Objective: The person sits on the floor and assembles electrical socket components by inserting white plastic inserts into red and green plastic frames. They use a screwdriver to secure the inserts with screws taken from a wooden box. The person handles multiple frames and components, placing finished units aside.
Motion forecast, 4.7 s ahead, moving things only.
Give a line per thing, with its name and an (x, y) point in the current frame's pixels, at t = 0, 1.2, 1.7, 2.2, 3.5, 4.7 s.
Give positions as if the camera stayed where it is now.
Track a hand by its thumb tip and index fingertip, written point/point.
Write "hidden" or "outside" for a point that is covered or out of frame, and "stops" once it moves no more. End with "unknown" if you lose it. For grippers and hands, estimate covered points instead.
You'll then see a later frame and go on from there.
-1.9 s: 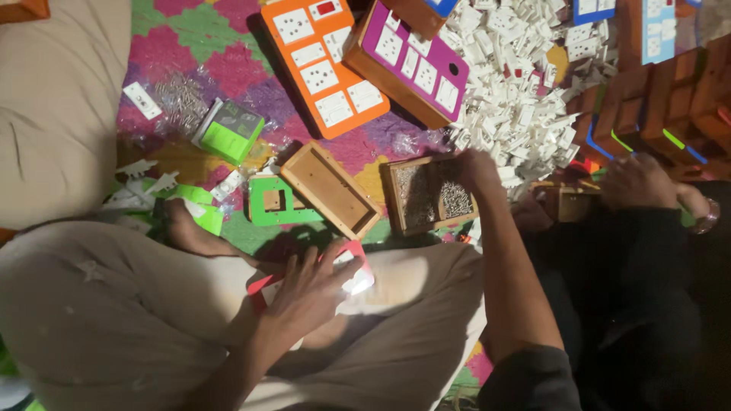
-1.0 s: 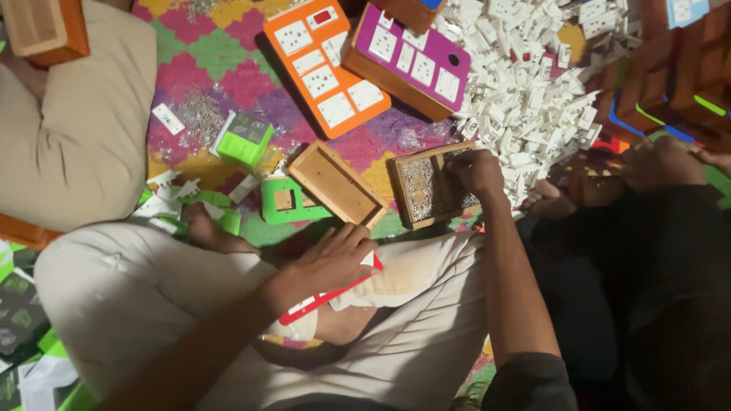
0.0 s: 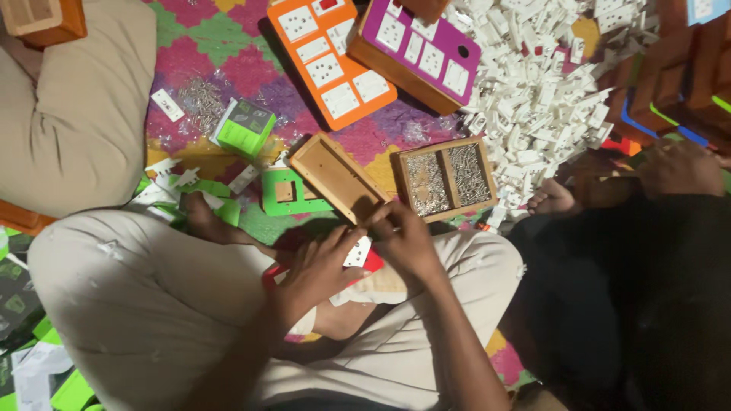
red socket faceplate: (323, 268) (338, 271) (338, 266) (345, 267) (347, 271) (332, 274)
left hand: (361, 274)/(360, 231) (393, 275)/(361, 234) (370, 276)/(356, 240) (376, 275)/(361, 243) (371, 298)/(368, 243) (323, 269)/(350, 255)
right hand: (382, 219)/(380, 219) (401, 235)/(398, 238) (382, 247)/(378, 238) (380, 249)/(377, 242) (457, 183)/(462, 186) (355, 244)/(351, 234)

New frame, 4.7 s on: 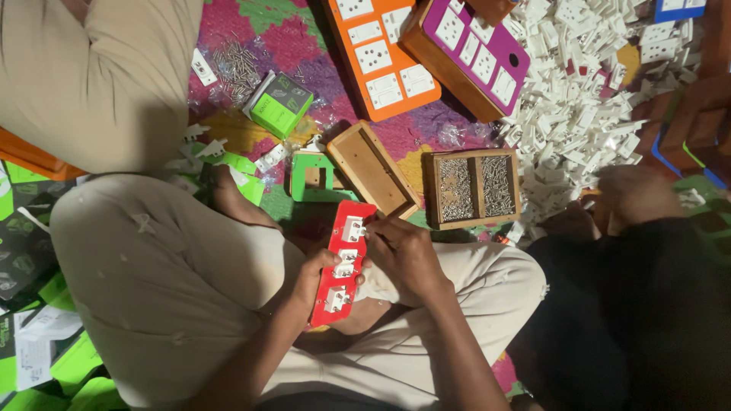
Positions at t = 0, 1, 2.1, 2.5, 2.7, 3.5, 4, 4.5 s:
left hand: (336, 258)/(363, 246) (333, 256)/(369, 244) (322, 246)/(364, 234) (322, 248)/(367, 240) (316, 245)/(358, 239) (375, 294)/(385, 252) (375, 291)/(377, 266) (375, 300)/(393, 250)
right hand: (373, 237)/(371, 227) (375, 239)/(374, 230) (406, 240)/(378, 225) (408, 233)/(390, 196) (391, 248)/(375, 215) (493, 188)/(498, 184) (508, 184)/(509, 183) (413, 278)/(411, 271)

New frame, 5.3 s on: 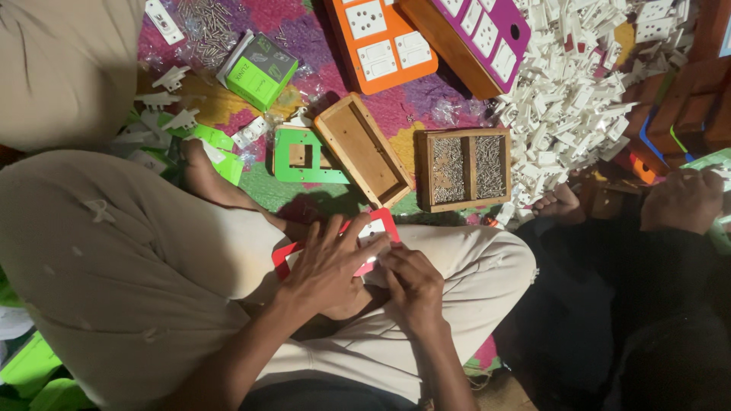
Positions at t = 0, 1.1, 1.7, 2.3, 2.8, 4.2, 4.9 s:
left hand: (352, 284)/(385, 236) (353, 245)/(352, 208) (343, 232)/(343, 203) (351, 240)/(348, 211) (349, 236)/(349, 210) (352, 239)/(350, 213) (353, 237)/(356, 215)
right hand: (389, 271)/(385, 257) (433, 186)/(438, 182) (432, 191)/(432, 182) (365, 225)/(368, 212) (363, 221)/(362, 206) (361, 227)/(367, 209) (364, 209)/(365, 211)

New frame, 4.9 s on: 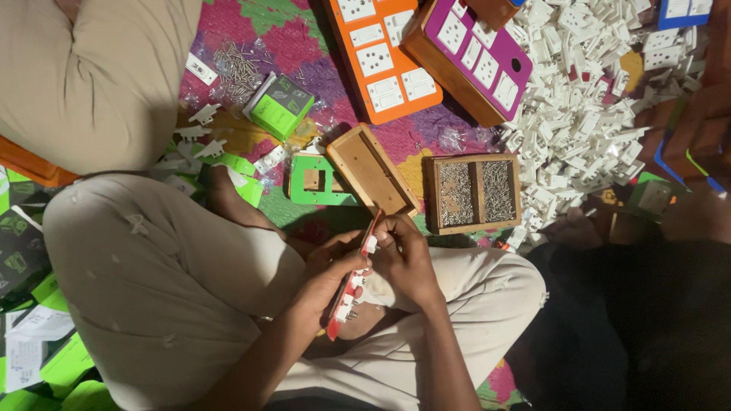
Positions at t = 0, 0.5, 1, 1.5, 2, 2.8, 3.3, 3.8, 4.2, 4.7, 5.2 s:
red socket faceplate: (354, 274) (354, 277) (358, 275) (357, 238) (341, 267) (336, 263) (337, 263) (334, 263) (346, 267) stops
left hand: (365, 259)/(369, 238) (368, 260)/(372, 239) (381, 264)/(381, 231) (366, 245)/(364, 209) (350, 251)/(353, 226) (347, 248)/(350, 223) (348, 249)/(353, 225) (350, 249)/(357, 229) (364, 256)/(362, 232) stops
right hand: (376, 233)/(378, 235) (380, 238)/(380, 240) (396, 227)/(389, 224) (440, 210)/(431, 202) (444, 204)/(444, 198) (461, 212)/(460, 208) (386, 227)/(383, 222) (366, 231)/(364, 224) (376, 218)/(375, 220) stops

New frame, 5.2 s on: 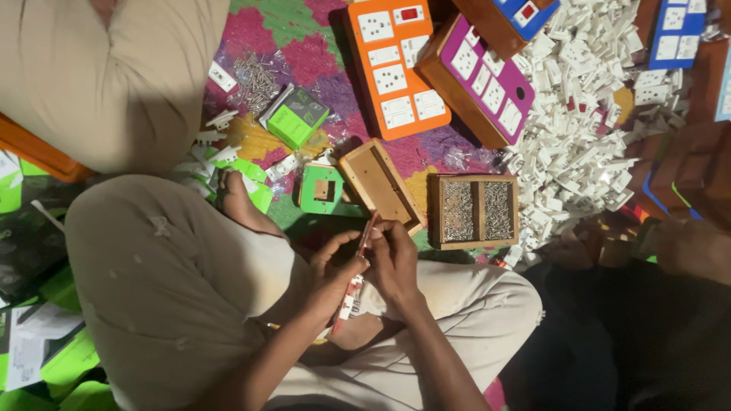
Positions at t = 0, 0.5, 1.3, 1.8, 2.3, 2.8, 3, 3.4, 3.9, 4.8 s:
red socket faceplate: (356, 274) (385, 205) (412, 200) (594, 89) (557, 42) stops
open wooden switch box: (383, 191) (383, 191) (405, 212) (579, 94) (544, 50) stops
green socket faceplate: (336, 192) (336, 192) (336, 192) (342, 205) (348, 203) (343, 192) (341, 192) (345, 192) (347, 194) (358, 224)
open wooden switch box: (323, 191) hidden hidden (345, 205) (349, 204) (345, 194) (343, 194) (348, 194) (349, 196) (371, 220)
left hand: (364, 265)/(363, 241) (376, 228)/(425, 195) (366, 213)/(398, 151) (315, 224)/(324, 181) (318, 224)/(334, 184) (302, 214)/(319, 161) (302, 217)/(320, 160) (304, 221)/(320, 158) (304, 225)/(319, 160) (312, 244)/(337, 192)
right hand: (375, 231)/(374, 234) (472, 217)/(460, 224) (414, 244)/(434, 209) (584, 120)/(610, 116) (426, 210)/(428, 173) (372, 225)/(389, 167) (373, 224)/(387, 169) (375, 225)/(386, 170) (375, 228)/(387, 173) (486, 163)/(505, 137)

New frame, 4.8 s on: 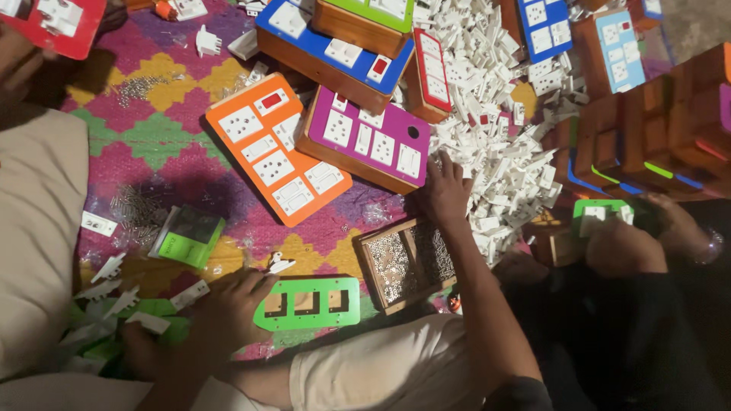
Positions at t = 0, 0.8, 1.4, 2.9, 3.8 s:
green socket faceplate: (305, 303) (313, 295) (319, 290) (309, 270) (266, 254)
open wooden switch box: (305, 305) (305, 305) (305, 305) (306, 277) (310, 266)
white socket insert: hidden (433, 191) (293, 265) (282, 272) (242, 273)
left hand: (268, 336)/(277, 274) (276, 321)/(277, 258) (233, 267)/(210, 240) (285, 276)/(266, 248) (238, 277)/(225, 259)
right hand: (422, 189)/(429, 160) (424, 207)/(431, 185) (293, 270)/(293, 250) (321, 281)/(323, 242) (353, 240)/(344, 227)

